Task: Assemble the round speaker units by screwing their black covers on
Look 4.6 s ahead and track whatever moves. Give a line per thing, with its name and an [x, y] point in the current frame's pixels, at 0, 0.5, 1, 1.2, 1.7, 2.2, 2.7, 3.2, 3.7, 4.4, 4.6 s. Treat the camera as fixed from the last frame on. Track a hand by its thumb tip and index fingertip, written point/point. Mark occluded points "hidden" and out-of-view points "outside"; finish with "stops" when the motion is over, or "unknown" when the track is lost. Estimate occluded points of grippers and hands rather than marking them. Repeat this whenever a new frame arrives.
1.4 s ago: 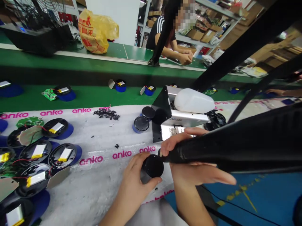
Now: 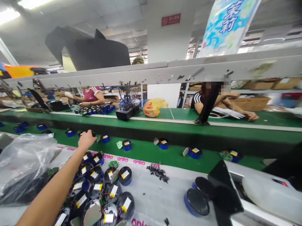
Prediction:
round blue speaker unit: [89, 134] [91, 140] stops
round blue speaker unit: [105, 138] [105, 137] outside outside outside outside outside outside outside outside outside
left hand: [100, 134]/[97, 130] [111, 132]/[109, 130] outside outside [166, 180]/[169, 184] [162, 183]/[166, 184] [169, 194]/[175, 194] outside outside outside outside

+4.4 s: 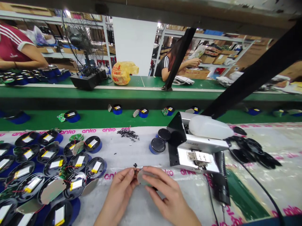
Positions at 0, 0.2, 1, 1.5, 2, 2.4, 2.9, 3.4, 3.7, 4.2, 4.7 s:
round blue speaker unit: [149, 179] [149, 179] [150, 179] [153, 180] [155, 181] [155, 181] [157, 185] stops
left hand: [136, 170]/[139, 171] [137, 169]/[140, 171] [137, 168]/[135, 186] [141, 172]/[142, 187] [154, 192]/[155, 167] [154, 173]/[153, 168] [161, 179]/[156, 174] [159, 177]/[162, 175] [158, 179]/[161, 172] [158, 181]/[158, 169] [154, 176]/[155, 169]
right hand: [150, 187]/[140, 178] [149, 186]/[139, 177] [148, 192]/[138, 183] [158, 189]/[146, 173] [166, 191]/[158, 170] [164, 197]/[160, 174] [171, 202]/[163, 180] [169, 191]/[166, 172] [169, 196]/[167, 176] [166, 193]/[155, 179] [166, 190]/[152, 179]

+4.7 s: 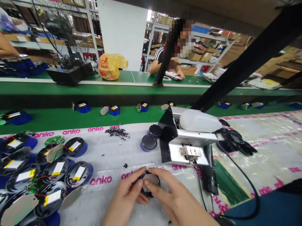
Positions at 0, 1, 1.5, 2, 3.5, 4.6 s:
round black cover: hidden hidden hidden hidden [169, 190] [148, 187]
left hand: [145, 177]/[146, 167] [153, 179]/[147, 170] [162, 180]/[149, 170] [161, 179]/[150, 170] [155, 181]/[148, 174] [141, 184]/[145, 170]
right hand: [157, 190]/[143, 181] [155, 186]/[146, 178] [258, 149]/[249, 147] [255, 153]/[246, 141] [167, 205]/[167, 181] [151, 202]/[143, 174]

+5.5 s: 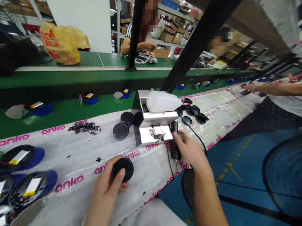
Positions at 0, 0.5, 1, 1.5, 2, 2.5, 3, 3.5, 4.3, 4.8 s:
black electric screwdriver: [175, 141] [244, 133] [214, 152] [192, 157] [215, 172] [208, 192] [202, 182] [203, 185] [184, 165] [207, 139]
round blue speaker unit: [122, 171] [131, 166] [132, 165] [131, 167] [132, 166] [130, 161] [130, 160] [130, 161] [131, 166] [133, 167]
round black cover: [123, 169] [132, 165] [133, 165] [132, 166] [133, 165] [131, 158] [130, 157] [131, 159] [132, 165] [134, 167]
left hand: [125, 165]/[121, 158] [135, 160]/[132, 153] [136, 162]/[134, 154] [135, 163]/[134, 154] [135, 163]/[133, 154] [133, 155]/[133, 149] [132, 152]/[133, 149] [133, 156]/[134, 151] [134, 162]/[136, 155] [135, 164]/[135, 155]
right hand: [175, 135]/[179, 134] [259, 147]/[205, 130] [240, 181]/[178, 143] [195, 190]/[156, 153] unknown

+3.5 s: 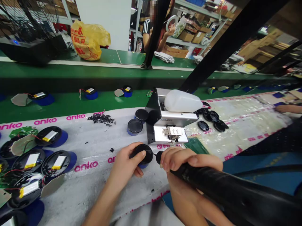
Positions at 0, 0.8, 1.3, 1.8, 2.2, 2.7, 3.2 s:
black electric screwdriver: [229, 190] [193, 161] [239, 145] [257, 118] [229, 134] [201, 134] [277, 122]
round blue speaker unit: [143, 156] [143, 160] [145, 162] [145, 161] [146, 163] stops
round black cover: [143, 154] [144, 160] [145, 162] [146, 161] [147, 161] stops
left hand: [146, 151]/[146, 147] [146, 157]/[148, 151] [147, 159]/[147, 151] [150, 168]/[145, 149] [151, 172]/[148, 150] [151, 171]/[148, 152] [146, 169]/[146, 147]
right hand: [236, 199]/[196, 166] [188, 179]/[173, 150] [287, 181]/[202, 132] [278, 146]/[207, 115] [241, 184]/[169, 130] [194, 165]/[153, 141] [247, 133]/[202, 113]

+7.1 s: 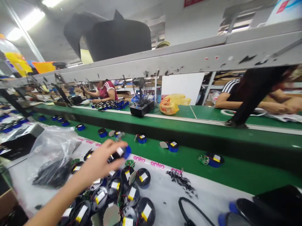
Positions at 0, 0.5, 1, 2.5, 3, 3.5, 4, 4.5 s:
round blue speaker unit: [121, 153] [155, 217] outside outside outside outside outside outside

